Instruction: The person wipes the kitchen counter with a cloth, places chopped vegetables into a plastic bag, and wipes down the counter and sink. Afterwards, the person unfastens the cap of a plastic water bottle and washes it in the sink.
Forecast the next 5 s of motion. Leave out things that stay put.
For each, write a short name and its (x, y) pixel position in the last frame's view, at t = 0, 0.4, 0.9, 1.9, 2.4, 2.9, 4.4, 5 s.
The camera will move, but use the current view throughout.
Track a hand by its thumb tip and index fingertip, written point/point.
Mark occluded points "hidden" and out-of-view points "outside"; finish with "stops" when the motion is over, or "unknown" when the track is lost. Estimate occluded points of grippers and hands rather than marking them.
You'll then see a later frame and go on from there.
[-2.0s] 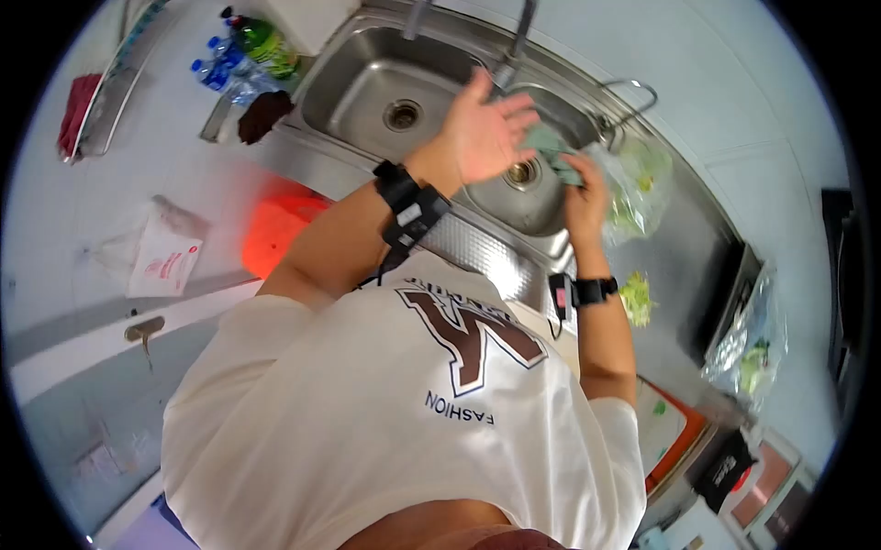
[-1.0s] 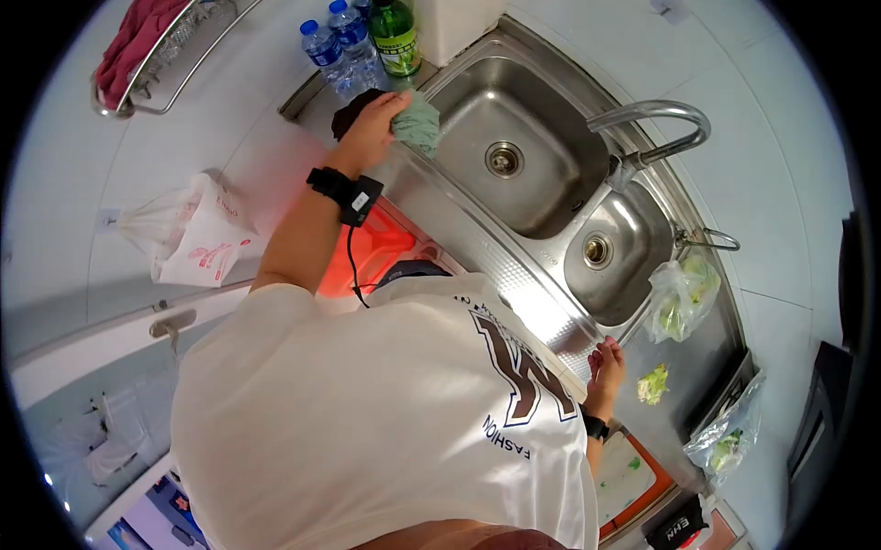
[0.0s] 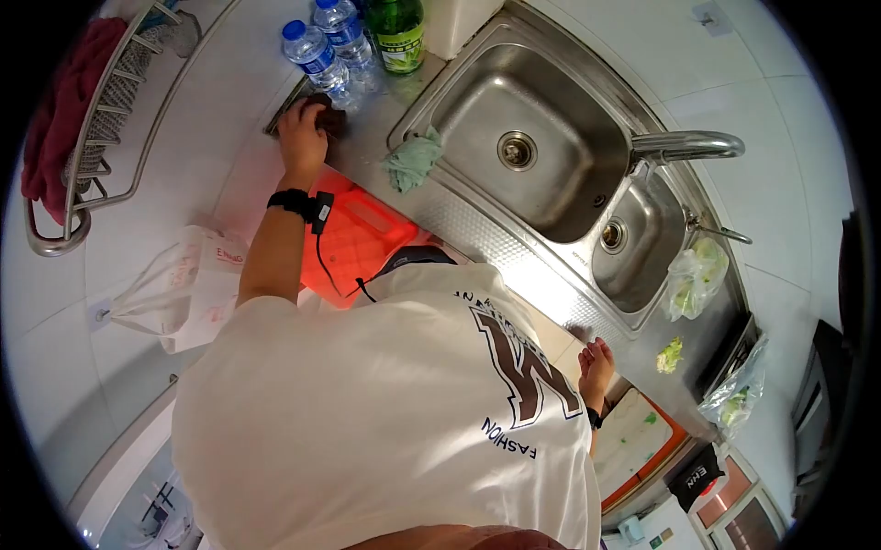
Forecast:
green cleaning cloth: (413, 159) (424, 155) (408, 92) (423, 108) (421, 123) (423, 129) (414, 202) (596, 332)
left hand: (318, 130)/(321, 108) (418, 169)/(430, 150) (401, 104)/(401, 94) (417, 112)/(423, 101) (400, 128)/(416, 112) (400, 132)/(419, 119) (386, 202)/(414, 204) (583, 330)/(598, 334)
right hand: (595, 343)/(597, 338) (589, 350)/(592, 346) (562, 375)/(565, 370) (560, 362)/(561, 357) (566, 349)/(567, 344) (593, 343)/(591, 338) (588, 280)/(616, 305) (594, 359)/(593, 348)

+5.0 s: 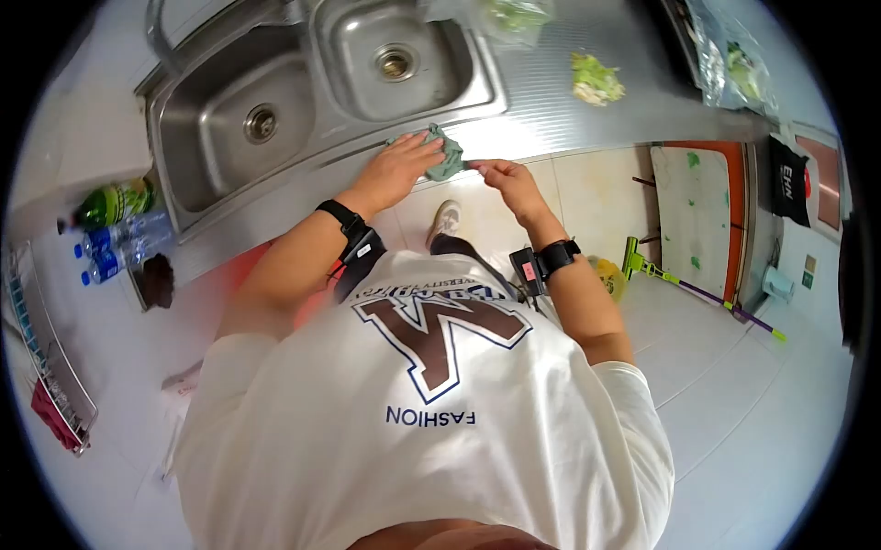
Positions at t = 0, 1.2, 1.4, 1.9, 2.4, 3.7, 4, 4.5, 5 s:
green cleaning cloth: (439, 153) (508, 134) (508, 122) (503, 63) (522, 106) (535, 126) (413, 128) (350, 160) (206, 237)
left hand: (416, 169)/(439, 152) (457, 97)/(450, 86) (419, 124)/(402, 93) (402, 148)/(383, 117) (400, 147)/(382, 117) (396, 142)/(378, 112) (382, 140)/(365, 110) (190, 246)/(168, 242) (188, 248)/(166, 243)
right hand: (477, 175)/(471, 165) (564, 126)/(566, 118) (527, 132)/(538, 109) (475, 76)/(495, 46) (499, 126)/(517, 89) (526, 165)/(524, 131) (383, 192)/(375, 153) (364, 212)/(361, 185) (229, 268)/(204, 251)

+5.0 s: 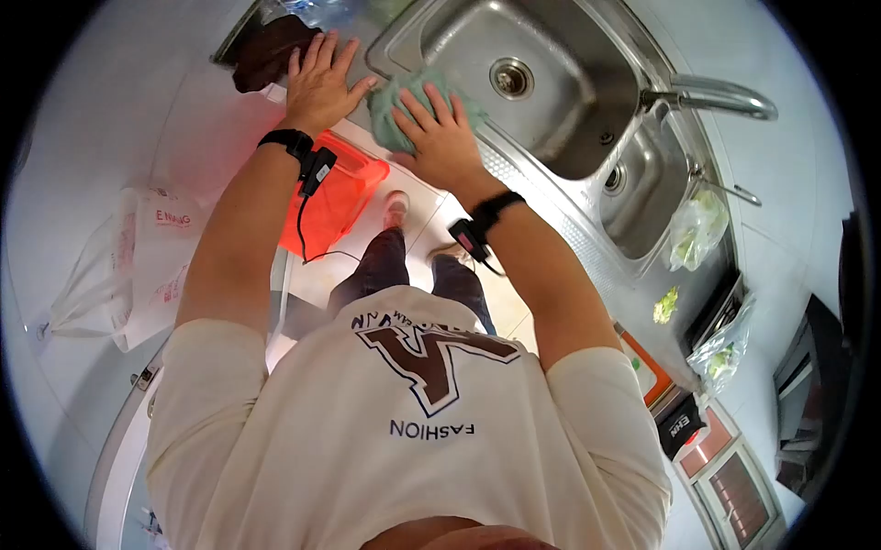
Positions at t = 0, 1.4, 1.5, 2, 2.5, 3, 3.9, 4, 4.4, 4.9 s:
green cleaning cloth: (420, 107) (550, 211) (566, 232) (610, 287) (635, 311) (635, 322) (664, 336) (667, 335) (690, 303) (715, 258)
left hand: (368, 77)/(355, 38) (348, 44)/(345, 20) (345, 41)/(341, 20) (481, 146)/(487, 107) (541, 245)/(568, 214) (538, 245)/(569, 217) (552, 241)/(561, 208) (578, 245)/(582, 219) (620, 253)/(608, 242) (620, 255)/(613, 243)
right hand: (397, 161)/(398, 112) (527, 219)/(560, 201) (543, 237)/(576, 227) (600, 287)/(622, 285) (625, 312)/(642, 309) (623, 335)/(630, 328) (665, 332)/(672, 332) (669, 330)/(676, 330) (688, 297)/(696, 291) (717, 251)/(721, 253)

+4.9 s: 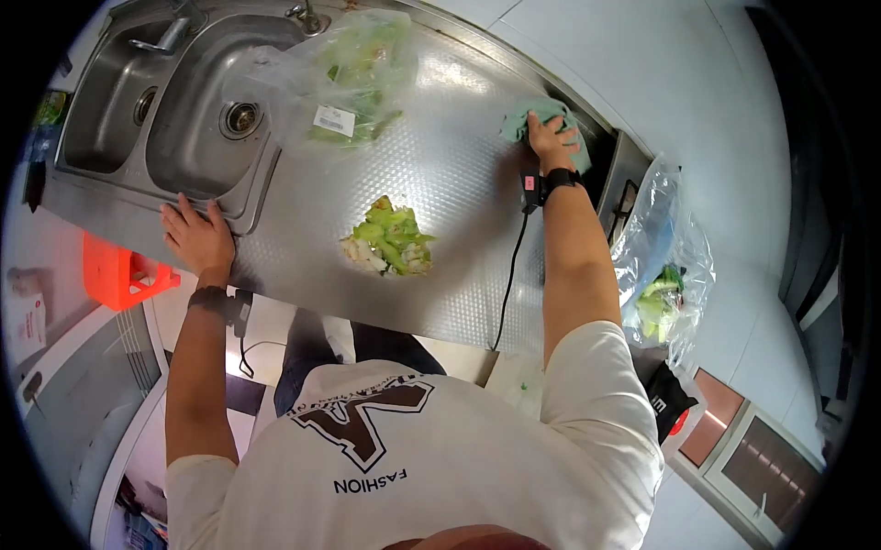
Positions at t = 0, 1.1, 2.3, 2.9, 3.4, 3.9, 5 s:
green cleaning cloth: (546, 129) (512, 235) (515, 236) (517, 237) hidden hidden (514, 235)
small clear plastic bag of vegetable scraps: (350, 78) (350, 78) (366, 98) (361, 97) (361, 102) (365, 118) (365, 118)
pile of chopped vegetable scraps: (388, 238) (388, 238) (388, 238) (388, 238) (388, 238) (401, 245) (409, 253)
left hand: (208, 202)/(178, 195) (242, 201)/(195, 172) (348, 87)/(349, 78) (339, 166)/(331, 131) (357, 189)/(372, 147) (370, 263)/(404, 224) (381, 258)/(389, 240)
right hand: (530, 111)/(561, 119) (508, 244)/(521, 231) stops

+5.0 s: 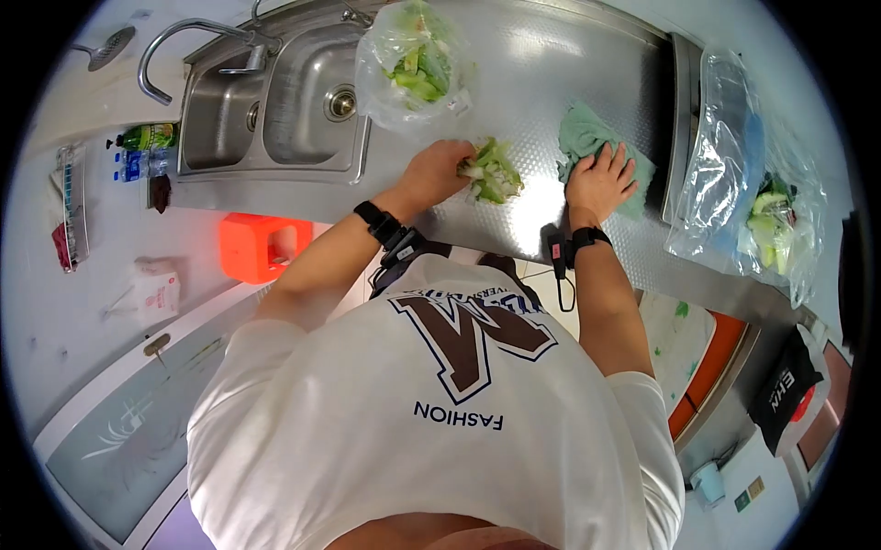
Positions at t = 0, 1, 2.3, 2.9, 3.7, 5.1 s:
pile of chopped vegetable scraps: (491, 172) (486, 171) (497, 174) (492, 191) (480, 192) (488, 182)
left hand: (465, 178)/(468, 160) (423, 137)/(414, 116) (479, 194)/(505, 192) (475, 189)/(500, 177) (460, 195)/(473, 179) (453, 117)/(447, 94)

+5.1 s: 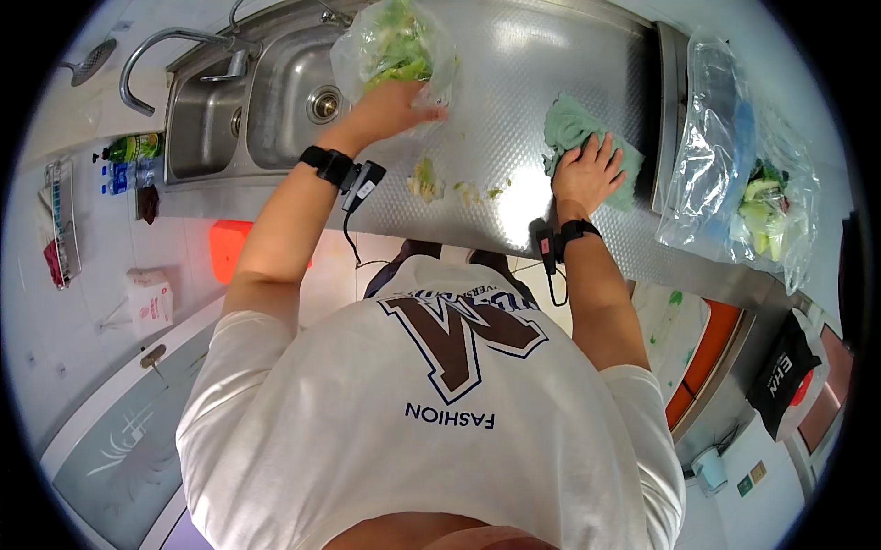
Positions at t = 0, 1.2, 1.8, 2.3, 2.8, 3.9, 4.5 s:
small clear plastic bag of vegetable scraps: (396, 54) (388, 53) (386, 70) stops
pile of chopped vegetable scraps: (447, 184) (447, 184) (447, 184) (447, 184) (454, 191) (476, 189) (476, 189)
left hand: (435, 115)/(429, 92) (411, 122)/(422, 107) (455, 174)/(458, 147) (453, 151)/(471, 136) (418, 220)/(406, 169) (460, 181)/(446, 138) (556, 162)/(569, 148)

